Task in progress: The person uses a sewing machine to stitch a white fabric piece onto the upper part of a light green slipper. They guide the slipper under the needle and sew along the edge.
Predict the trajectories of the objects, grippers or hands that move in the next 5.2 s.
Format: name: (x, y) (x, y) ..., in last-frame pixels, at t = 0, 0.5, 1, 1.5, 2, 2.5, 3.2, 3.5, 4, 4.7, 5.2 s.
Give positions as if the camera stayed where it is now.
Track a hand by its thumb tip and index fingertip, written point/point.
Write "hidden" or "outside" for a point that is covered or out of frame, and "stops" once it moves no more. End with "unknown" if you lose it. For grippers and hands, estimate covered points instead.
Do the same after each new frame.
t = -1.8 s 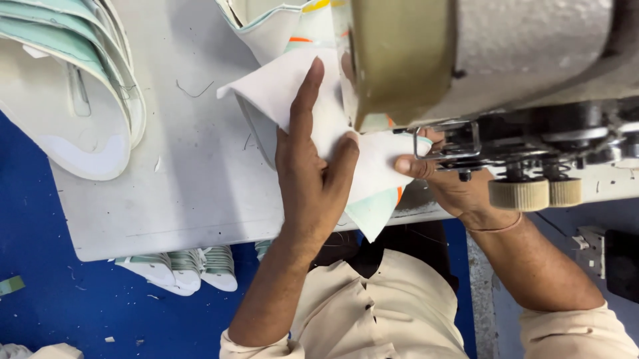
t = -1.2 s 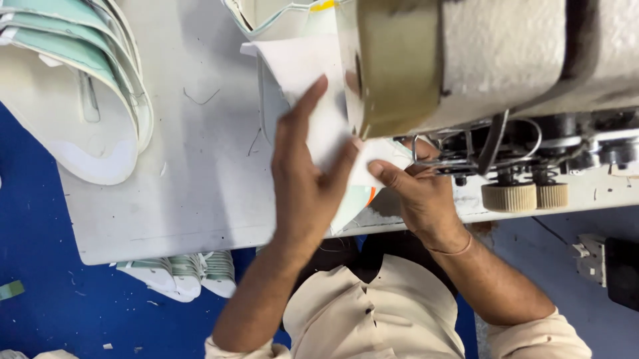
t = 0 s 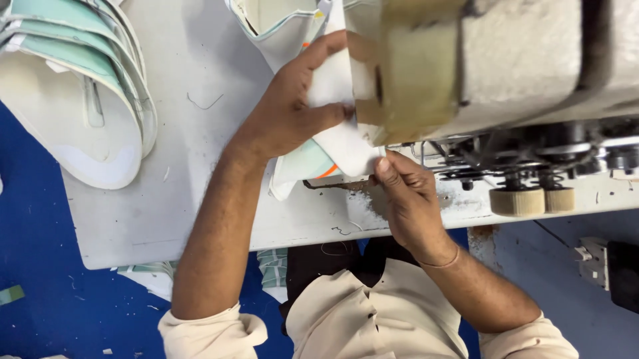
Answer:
light green slipper upper with white fabric lining: (324, 125) (325, 118) (319, 108) (318, 105) (317, 102) (315, 91) (294, 120) (292, 129) (312, 157) (317, 155) (315, 143)
left hand: (345, 113)/(354, 42) (348, 152)/(324, 87) (345, 147)/(305, 79) (341, 145)/(326, 73) (338, 130)/(330, 61) (342, 116)/(335, 49) (320, 133)/(265, 94) (322, 147)/(264, 108) (326, 148)/(281, 105) (329, 136)/(285, 92) (231, 130)/(271, 108)
right hand: (383, 165)/(367, 166) (372, 173)/(368, 185) (357, 179)/(349, 172) (394, 178)/(389, 152) (402, 180)/(390, 160) (402, 170)/(393, 151) (339, 188)/(332, 162) (330, 184)/(323, 174) (350, 185)/(343, 195) (595, 180)/(599, 169) outside

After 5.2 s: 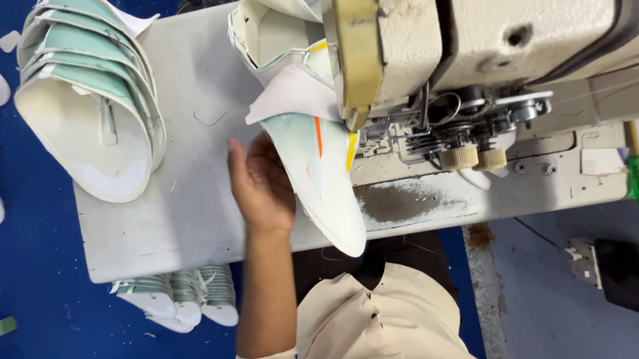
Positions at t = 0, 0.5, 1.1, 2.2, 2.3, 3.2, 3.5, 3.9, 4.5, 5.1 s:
light green slipper upper with white fabric lining: (312, 155) (282, 143) (285, 190) (305, 211) (298, 214) (305, 225) (304, 227) (294, 222) (342, 196) (343, 196)
left hand: (243, 143)/(274, 129) (251, 157)/(265, 118) (376, 248)/(362, 200) (322, 267)/(319, 202) (315, 267)/(307, 202) (311, 274)/(298, 197) (301, 274)/(292, 190) (301, 268)/(285, 195) (357, 251)/(345, 189) (351, 250)/(347, 185)
right hand: (605, 205)/(617, 184) (508, 213)/(535, 157) (320, 261)/(316, 226) (353, 219)/(366, 188) (348, 213)/(361, 198) (322, 202)/(338, 181) (297, 191)/(318, 175) (326, 249)/(335, 190) (389, 186)/(410, 187) (377, 160)/(363, 155)

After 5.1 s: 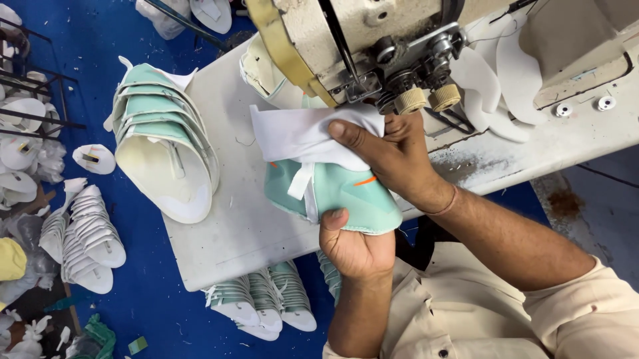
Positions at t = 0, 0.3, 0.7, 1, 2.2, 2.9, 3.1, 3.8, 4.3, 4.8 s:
light green slipper upper with white fabric lining: (324, 168) (324, 166) (323, 168) (323, 170) (320, 177) (294, 172) (311, 175) (299, 183) (282, 187) (272, 193)
left hand: (342, 213)/(336, 161) (342, 215)/(333, 167) (342, 217)/(330, 174) (342, 219)/(326, 174) (325, 206)/(302, 170) (342, 200)/(324, 183) (361, 195)/(351, 183) (319, 241)/(308, 178) (308, 219)/(292, 178) (306, 202)/(267, 174)
right hand: (337, 129)/(329, 129) (330, 129)/(324, 129) (323, 131)/(315, 132) (326, 134)/(315, 135) (352, 167)/(362, 153) (310, 182)/(314, 153) (308, 222)/(285, 203) (356, 240)/(335, 228) (326, 214)/(337, 191) (382, 177)/(383, 151)

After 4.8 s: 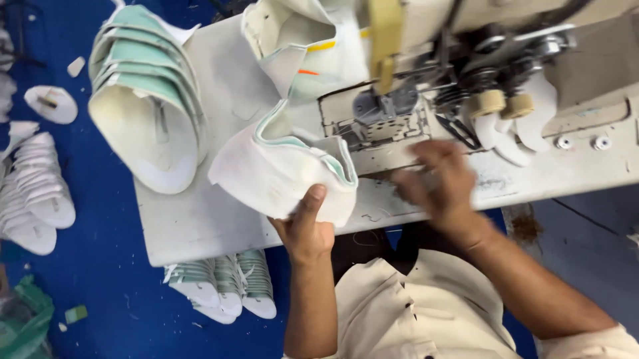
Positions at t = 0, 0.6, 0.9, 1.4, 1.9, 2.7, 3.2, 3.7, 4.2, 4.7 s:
light green slipper upper with white fabric lining: (288, 172) (290, 170) (295, 169) (297, 164) (298, 163) (306, 164) (302, 165) (311, 164) (303, 161) (308, 166)
small black thread snips: (459, 133) (447, 146) (371, 175) (370, 172) (376, 171) (384, 167) (384, 168) (386, 175) (402, 153) (390, 184)
left hand: (327, 187)/(282, 151) (321, 187)/(286, 153) (331, 192)/(302, 156) (338, 192)/(310, 158) (343, 191)/(315, 155) (349, 192)/(323, 152) (349, 196)/(321, 152) (357, 202)/(333, 158) (316, 195)/(294, 148) (341, 193)/(309, 151)
right hand: (401, 173)/(410, 146) (451, 147)/(436, 137) (360, 190)/(352, 153) (352, 185)/(346, 156) (365, 185)/(352, 158) (382, 172)/(361, 161) (385, 169)/(368, 160) (386, 176)/(371, 167) (404, 156)/(378, 149) (387, 170)/(365, 167)

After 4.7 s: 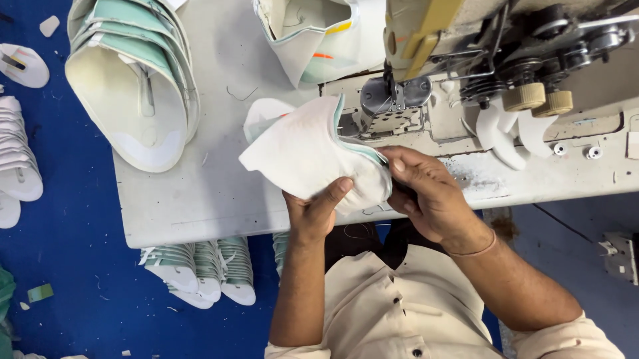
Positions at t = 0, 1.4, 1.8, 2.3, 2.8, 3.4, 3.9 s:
light green slipper upper with white fabric lining: (315, 152) (329, 149) (330, 150) (329, 154) (329, 156) (295, 154) (297, 158)
small black thread snips: (397, 177) (397, 169) (398, 170) (387, 171) (389, 176) (453, 162) (402, 165)
left hand: (349, 183)/(316, 136) (359, 193)/(349, 158) (360, 194)/(350, 159) (359, 198)/(343, 155) (356, 197)/(336, 152) (306, 189)/(284, 140) (308, 192)/(289, 143)
right hand: (399, 162)/(374, 157) (406, 162)/(382, 160) (402, 171)/(381, 164) (394, 171)/(382, 167) (395, 166)/(380, 166) (428, 164)/(437, 146) (392, 178)/(373, 145)

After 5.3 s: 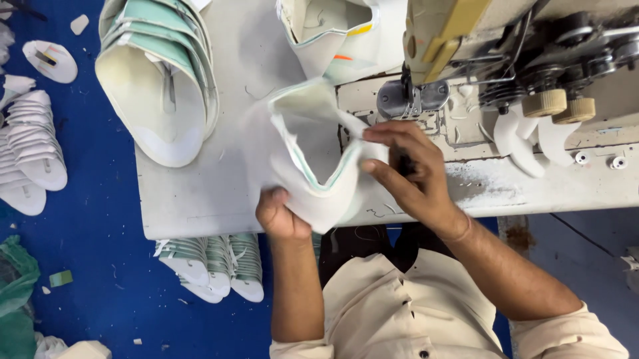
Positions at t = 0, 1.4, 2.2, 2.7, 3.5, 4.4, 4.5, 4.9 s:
light green slipper upper with white fabric lining: (312, 155) (339, 154) (341, 154) stops
small black thread snips: (404, 163) (416, 170) (412, 170) (417, 169) (427, 170) (424, 161) (420, 160) (440, 142)
left hand: (283, 192)/(279, 146) (368, 185)/(359, 153) (376, 186)/(373, 155) (384, 185)/(380, 153) (390, 189)/(385, 155) (397, 190)/(390, 161) (397, 191)/(390, 162) (393, 194)/(384, 161)
right hand: (366, 173)/(365, 148) (403, 178)/(401, 155) (395, 177)/(396, 153) (399, 172)/(402, 149) (407, 167)/(409, 146) (406, 157)/(410, 134) (404, 158)/(409, 133) (433, 149)/(431, 138)

